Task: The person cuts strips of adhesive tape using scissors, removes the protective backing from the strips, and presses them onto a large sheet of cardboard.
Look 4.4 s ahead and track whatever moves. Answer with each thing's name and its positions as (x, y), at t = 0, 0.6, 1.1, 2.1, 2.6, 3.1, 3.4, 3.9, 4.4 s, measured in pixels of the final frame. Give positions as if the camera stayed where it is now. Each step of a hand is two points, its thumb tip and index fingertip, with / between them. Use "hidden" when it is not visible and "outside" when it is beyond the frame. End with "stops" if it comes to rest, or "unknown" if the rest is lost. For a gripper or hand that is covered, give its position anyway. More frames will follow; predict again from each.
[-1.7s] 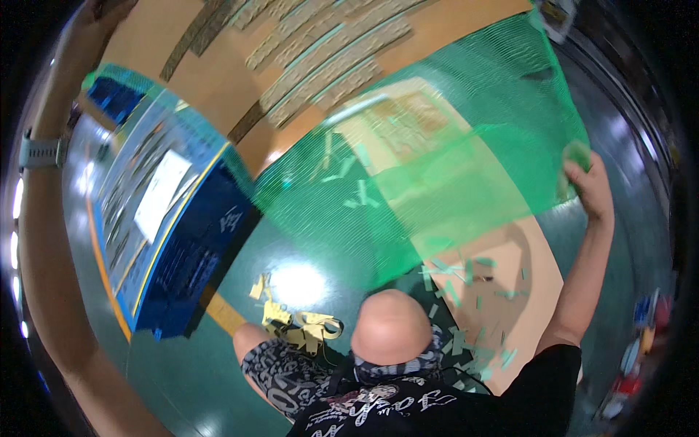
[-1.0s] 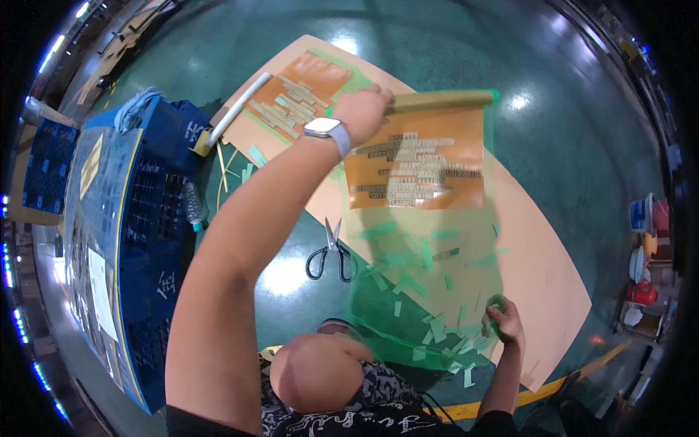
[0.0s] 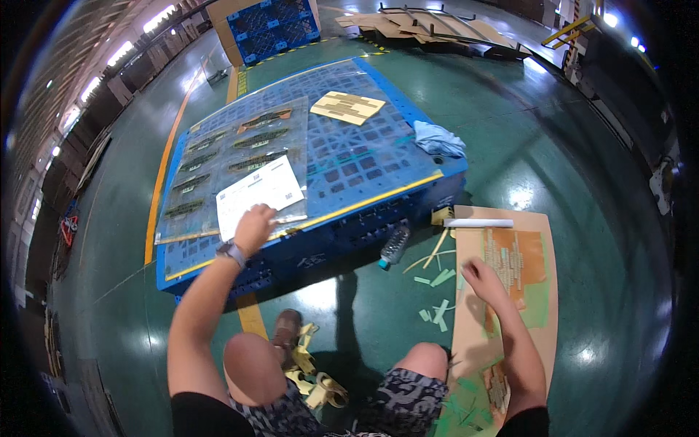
yellow sheet with lettered strips: (347, 107) (347, 107) (345, 110) (340, 200) (342, 205) (338, 214) (339, 219) stops
left hand: (276, 224)/(275, 215) (310, 240)/(323, 223) (313, 238)/(326, 224) (323, 245)/(329, 246) (331, 233)/(336, 236) (319, 243)/(328, 243) (312, 242)/(321, 241) (308, 240)/(314, 244) (305, 241)/(313, 245)
right hand: (463, 275)/(466, 271) (361, 123)/(367, 130) (364, 122)/(368, 122) (350, 240)/(353, 241) (361, 244)/(356, 243) (387, 243)/(380, 238) (370, 261)/(373, 251) (365, 265)/(368, 255) (363, 266)/(366, 256)

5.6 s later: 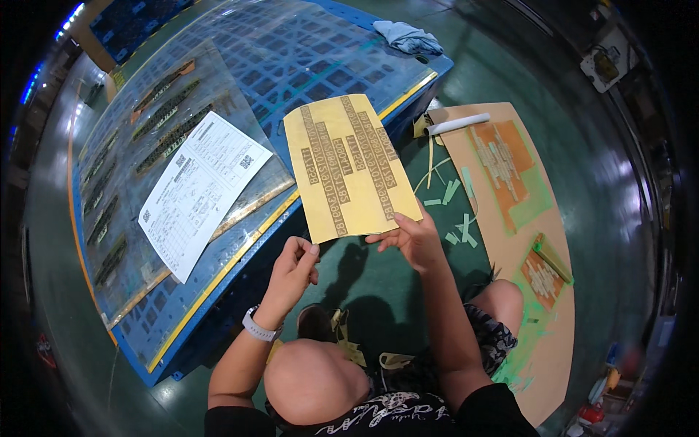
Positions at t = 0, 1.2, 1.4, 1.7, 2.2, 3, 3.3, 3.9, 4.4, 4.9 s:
yellow sheet with lettered strips: (351, 166) (349, 164) (357, 178) (449, 210) (524, 279) (507, 292) (505, 292) (500, 282) (449, 255) (441, 251)
left hand: (315, 246)/(314, 254) (300, 202)/(316, 197) (300, 197)/(317, 191) (398, 188)/(406, 186) (523, 258)/(518, 255) (506, 273)/(503, 273) (504, 273)/(501, 272) (494, 264)/(492, 263) (427, 252)/(422, 240) (453, 303)/(456, 292)
right hand: (399, 214)/(388, 194) (409, 203)/(391, 192) (416, 214)/(399, 201) (485, 265)/(477, 235) (514, 329)/(514, 311) (501, 338)/(497, 324) (498, 337)/(493, 323) (497, 329)/(492, 315) (463, 295)/(454, 286) (457, 294)/(447, 289)

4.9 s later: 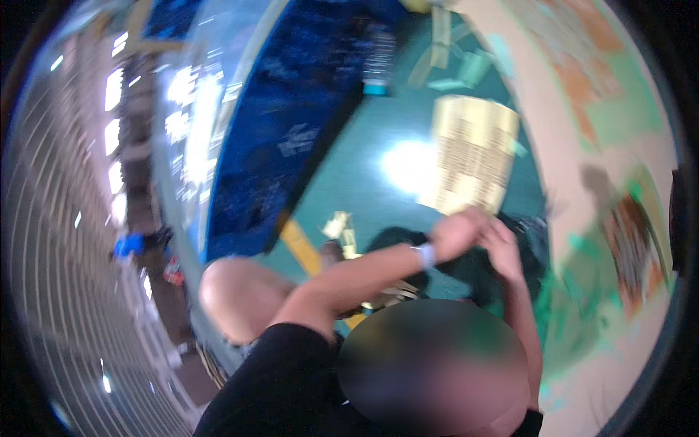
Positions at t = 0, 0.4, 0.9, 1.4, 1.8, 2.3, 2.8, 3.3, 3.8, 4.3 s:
yellow sheet with lettered strips: (472, 155) (470, 161) (474, 177) (469, 158) (447, 150) stops
left hand: (479, 234)/(488, 220) (490, 232)/(490, 223) (471, 226)/(474, 225) (479, 228)/(483, 230) (456, 216)/(454, 216) (459, 219)/(458, 217) (464, 221)/(462, 220) (466, 222)/(463, 219) (463, 220)/(464, 213) (457, 214)/(457, 207)
right hand: (489, 223)/(482, 212) (497, 223)/(490, 214) (491, 223)/(486, 232) (484, 221)/(484, 236) (470, 219)/(465, 229) (471, 223)/(468, 230) (474, 224)/(470, 234) (475, 229)/(472, 237) (468, 228)/(470, 236) (465, 223)/(464, 227)

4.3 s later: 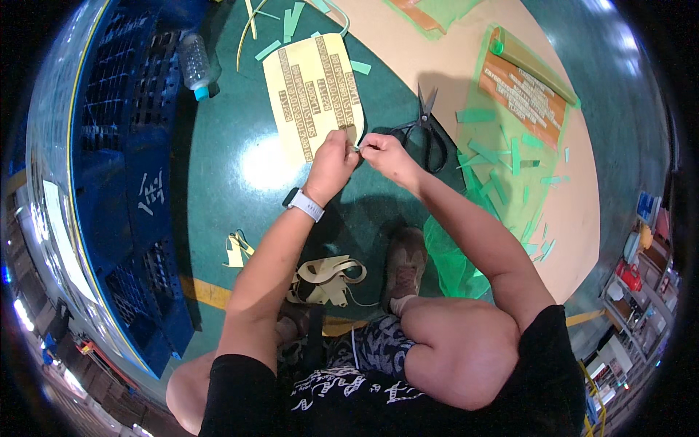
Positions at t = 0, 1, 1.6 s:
yellow sheet with lettered strips: (312, 96) (310, 95) (324, 123)
left hand: (350, 150)/(346, 144) (365, 151)/(348, 148) (349, 178)/(330, 193)
right hand: (361, 153)/(362, 157) (362, 154)/(367, 163) (363, 175)/(382, 191)

